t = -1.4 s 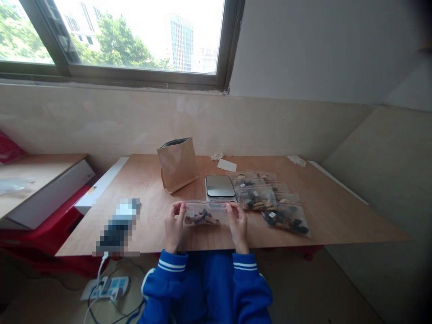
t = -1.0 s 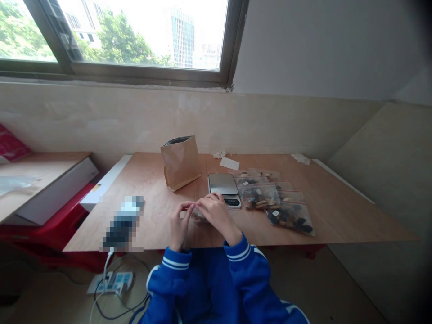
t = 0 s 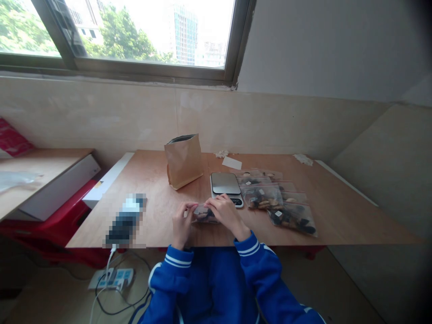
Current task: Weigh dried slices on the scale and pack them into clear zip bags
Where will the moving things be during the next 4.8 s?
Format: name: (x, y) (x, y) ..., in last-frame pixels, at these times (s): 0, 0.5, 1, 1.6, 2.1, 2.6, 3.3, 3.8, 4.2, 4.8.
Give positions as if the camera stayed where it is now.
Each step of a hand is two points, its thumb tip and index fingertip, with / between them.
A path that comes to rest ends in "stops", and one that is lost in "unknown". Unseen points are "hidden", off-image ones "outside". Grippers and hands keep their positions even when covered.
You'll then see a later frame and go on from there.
clear zip bag of dried slices: (203, 215) (207, 216) (209, 216) (210, 215) (210, 215) (207, 213) (245, 219) (270, 217) stops
left hand: (196, 207)/(197, 206) (203, 208)/(203, 207) (204, 209)/(205, 209) (206, 208)/(206, 208) (203, 207)/(203, 207) (191, 202)/(197, 203) (198, 211)/(210, 216) (137, 213)/(116, 215) (141, 211)/(117, 211) (141, 215)/(118, 213)
right hand: (205, 204)/(206, 208) (209, 204)/(206, 209) (213, 203)/(208, 211) (212, 205)/(212, 209) (213, 204)/(212, 209) (219, 202)/(216, 207) (264, 199)/(260, 209) (266, 207)/(271, 198) (257, 205)/(260, 195) (259, 206)/(260, 196)

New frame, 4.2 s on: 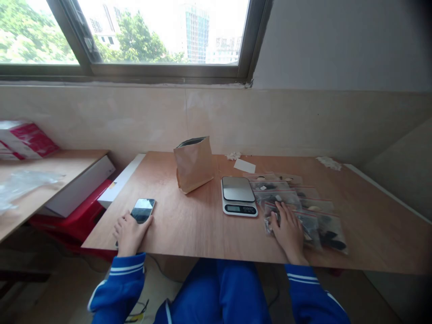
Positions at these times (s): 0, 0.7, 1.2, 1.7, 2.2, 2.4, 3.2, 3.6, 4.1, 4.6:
smartphone: (138, 218) (140, 219) (147, 231) (144, 235) (145, 235) (145, 235) (145, 235) (145, 234) (148, 232) (143, 212)
left hand: (150, 215)/(128, 214) (150, 219)/(129, 215) (156, 227)/(136, 223) (141, 215)/(145, 214) (144, 225)/(143, 216) (145, 223)/(144, 216) (145, 235)/(142, 216) (143, 242)/(141, 217) (155, 238)/(140, 216) (150, 211)/(132, 199)

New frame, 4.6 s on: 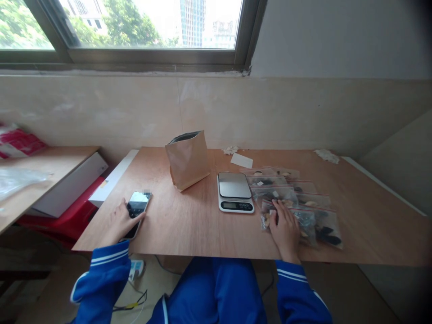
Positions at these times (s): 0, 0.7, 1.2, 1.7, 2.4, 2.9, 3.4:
clear zip bag of dried slices: (290, 226) (290, 226) (285, 221) (282, 215) (204, 217) (206, 213) (217, 196)
left hand: (144, 210)/(124, 198) (139, 208)/(123, 201) (144, 209)/(125, 201) (185, 214)/(185, 207) (205, 208)/(209, 211) (206, 203)/(211, 208) (195, 200)/(198, 213)
right hand: (274, 213)/(273, 201) (274, 214)/(273, 201) (286, 208)/(284, 198) (286, 208)/(283, 212) (206, 206)/(203, 207) (209, 203)/(202, 207) (233, 181)/(228, 188)

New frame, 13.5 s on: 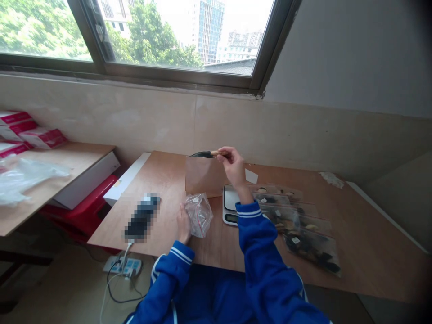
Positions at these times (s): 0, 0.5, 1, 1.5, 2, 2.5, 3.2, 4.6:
clear zip bag of dried slices: hidden (199, 215) (199, 213) (211, 216) (205, 222) (209, 218) (200, 221) (198, 226)
clear zip bag of dried slices: (278, 218) (278, 218) (278, 218) (278, 218) (278, 218) (278, 218) (278, 218) (209, 214)
pinch of dried slices: (219, 153) (208, 154) hidden hidden hidden hidden hidden hidden
right hand: (217, 156)/(218, 153) (207, 152)/(203, 151) (213, 178)/(210, 178) (227, 195)/(218, 198) (222, 201)/(215, 207) (224, 200)/(218, 200) (278, 209)/(278, 210) (214, 213)/(210, 215)

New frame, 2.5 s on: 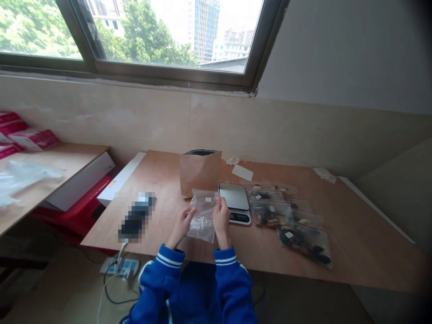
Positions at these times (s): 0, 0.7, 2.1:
clear zip bag of dried slices: (203, 216) (196, 219) (191, 224)
clear zip bag of dried slices: (271, 214) (271, 214) (200, 212)
left hand: (197, 209)/(197, 215) (202, 218)/(199, 204) (207, 206)/(210, 213)
right hand: (218, 198)/(213, 198) (272, 205)/(272, 206) (207, 210)/(204, 213)

